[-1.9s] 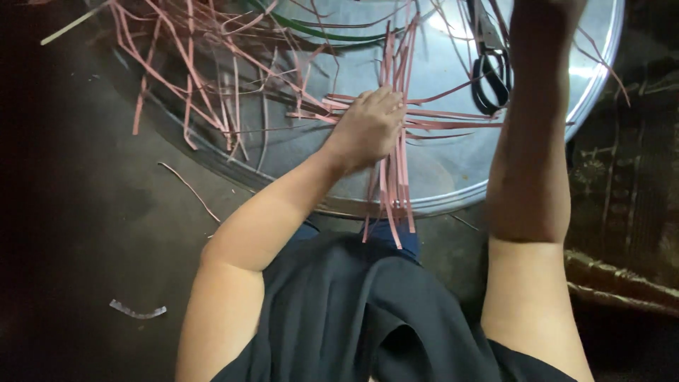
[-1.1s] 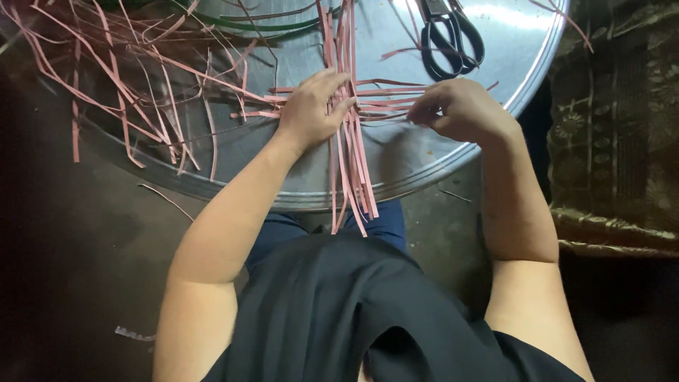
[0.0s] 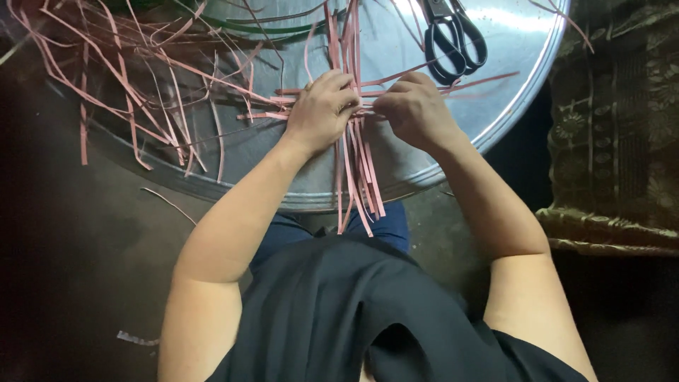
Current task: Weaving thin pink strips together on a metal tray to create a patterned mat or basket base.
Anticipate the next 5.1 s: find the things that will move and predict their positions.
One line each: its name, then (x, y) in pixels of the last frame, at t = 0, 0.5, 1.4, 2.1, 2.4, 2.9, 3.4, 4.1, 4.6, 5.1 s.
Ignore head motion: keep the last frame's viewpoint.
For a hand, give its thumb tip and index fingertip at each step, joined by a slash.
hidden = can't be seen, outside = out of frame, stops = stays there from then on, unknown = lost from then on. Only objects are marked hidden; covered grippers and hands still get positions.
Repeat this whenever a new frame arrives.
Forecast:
left hand: (357, 106)/(352, 108) (356, 107)/(355, 96) (359, 112)/(361, 97) (355, 112)/(358, 98) (350, 111)/(359, 99) (357, 112)/(358, 100) (355, 112)/(359, 101) (352, 110)/(364, 100) (358, 110)/(365, 98) (352, 115)/(350, 90)
right hand: (380, 107)/(378, 112) (388, 70)/(389, 70) (661, 58)/(677, 28) (384, 58)/(384, 64) (379, 48)/(383, 56) (369, 52)/(368, 53) (376, 56)/(369, 58) (380, 52)/(373, 56) (373, 57)/(386, 61) (368, 63)/(365, 66)

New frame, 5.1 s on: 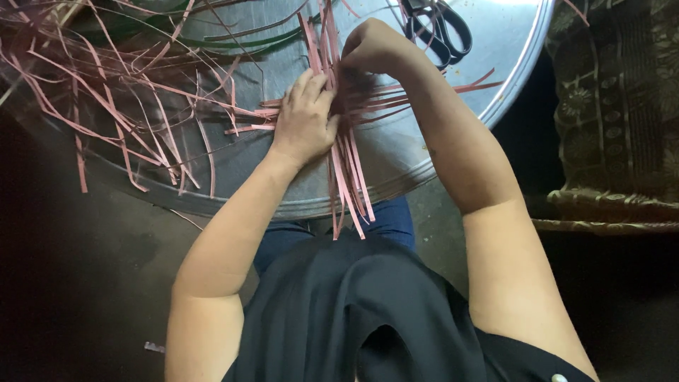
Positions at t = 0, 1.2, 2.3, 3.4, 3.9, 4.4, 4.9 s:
thin pink strip: (390, 34) (390, 39) (390, 40) (392, 47) (391, 48) (390, 49) (390, 59)
left hand: (336, 118)/(332, 93) (339, 117)/(336, 97) (341, 113)/(325, 86) (342, 117)/(319, 78) (342, 117)/(319, 76) (341, 118)/(320, 82) (342, 118)/(322, 83)
right hand: (347, 64)/(345, 67) (344, 61)/(346, 64) (353, 60)/(350, 61) (336, 58)/(339, 60) (339, 59)/(342, 64) (338, 60)/(340, 67) (330, 58)/(338, 58)

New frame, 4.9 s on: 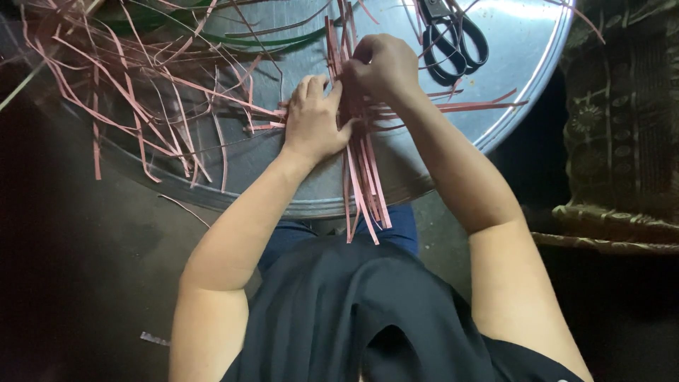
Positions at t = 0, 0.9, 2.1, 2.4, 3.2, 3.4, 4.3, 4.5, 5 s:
thin pink strip: (407, 66) (411, 68) (409, 66) (406, 62) (396, 60) (388, 63) (379, 65) (379, 66) (373, 70)
left hand: (357, 121)/(339, 86) (327, 51)/(324, 48) (312, 72)/(338, 51) (320, 70)/(337, 49) (306, 79)/(323, 77) (303, 86)/(314, 87) (311, 89)/(315, 81) (308, 91)/(309, 82) (302, 89)/(304, 93)
right hand: (348, 62)/(356, 62) (353, 69)/(342, 66) (344, 70)/(348, 62) (346, 72)/(348, 65) (331, 81)/(340, 65) stops

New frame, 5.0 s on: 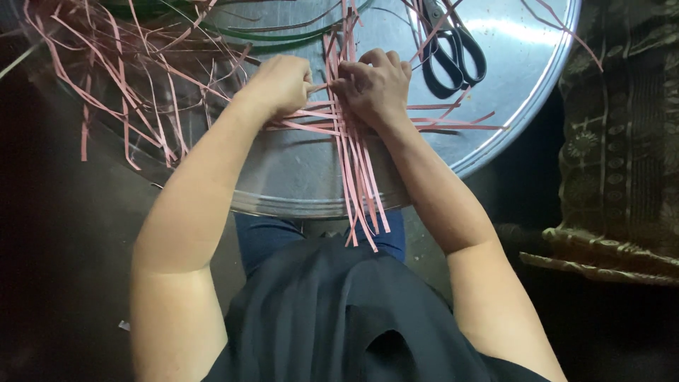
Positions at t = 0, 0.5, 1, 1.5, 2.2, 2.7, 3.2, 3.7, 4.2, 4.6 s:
thin pink strip: (373, 76) (355, 79) (348, 79) (351, 84) (354, 87) (354, 93) stops
left hand: (301, 89)/(304, 93) (282, 87)/(273, 96) (326, 92)/(324, 83) (349, 113)/(337, 79) (352, 114)/(339, 81) (350, 117)/(338, 98) (351, 117)/(338, 103) (347, 115)/(336, 105) (352, 108)/(337, 103) (332, 98)/(344, 88)
right hand: (331, 82)/(339, 70) (337, 78)/(341, 69) (340, 80)/(340, 67) (363, 86)/(358, 76) (355, 106)/(360, 90) (357, 105)/(364, 99) (356, 105)/(366, 101) (358, 103)/(367, 96) (356, 114)/(362, 101) (352, 114)/(360, 97)

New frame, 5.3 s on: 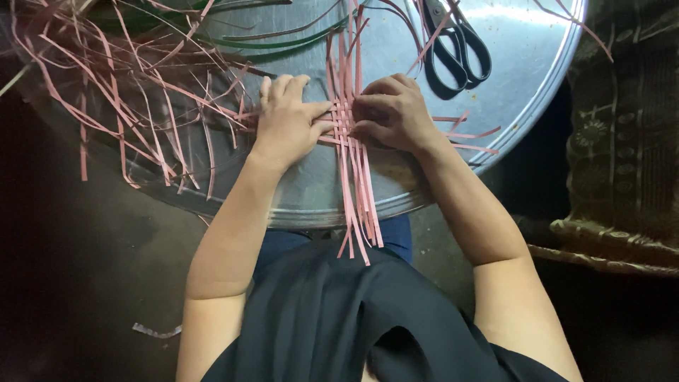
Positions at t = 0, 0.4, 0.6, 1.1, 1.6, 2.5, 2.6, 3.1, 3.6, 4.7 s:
left hand: (331, 124)/(327, 105) (330, 128)/(324, 108) (331, 129)/(326, 111) (343, 137)/(339, 109) (354, 135)/(347, 108) (358, 132)/(342, 109) (358, 132)/(342, 109) (358, 134)/(337, 106) (361, 126)/(335, 100) (360, 131)/(353, 112)
right hand: (350, 126)/(354, 100) (351, 128)/(354, 99) (351, 127)/(354, 99) (351, 126)/(353, 99) (353, 126)/(355, 99) (358, 116)/(361, 102) (357, 115)/(361, 102) (356, 118)/(361, 102) (362, 116)/(353, 98) (361, 112)/(364, 101)

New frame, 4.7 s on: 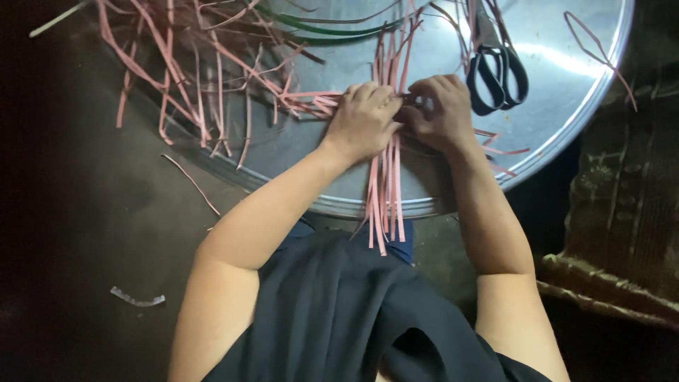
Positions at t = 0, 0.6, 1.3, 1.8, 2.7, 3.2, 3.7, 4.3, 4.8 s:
thin pink strip: (390, 95) (404, 94) stops
thin pink strip: hidden hidden hidden hidden hidden (497, 53) (486, 67) (474, 78) (464, 78)
left hand: (400, 125)/(397, 106) (402, 118)/(400, 103) (403, 120)/(401, 104) (393, 120)/(397, 109) (400, 121)/(398, 108) (399, 110)/(397, 96) (394, 94)/(396, 93) (384, 91)/(388, 81) (393, 116)/(383, 90)
right hand: (407, 107)/(412, 96) (452, 104)/(454, 98) (528, 121)/(548, 79) (291, 47)/(297, 56) unknown

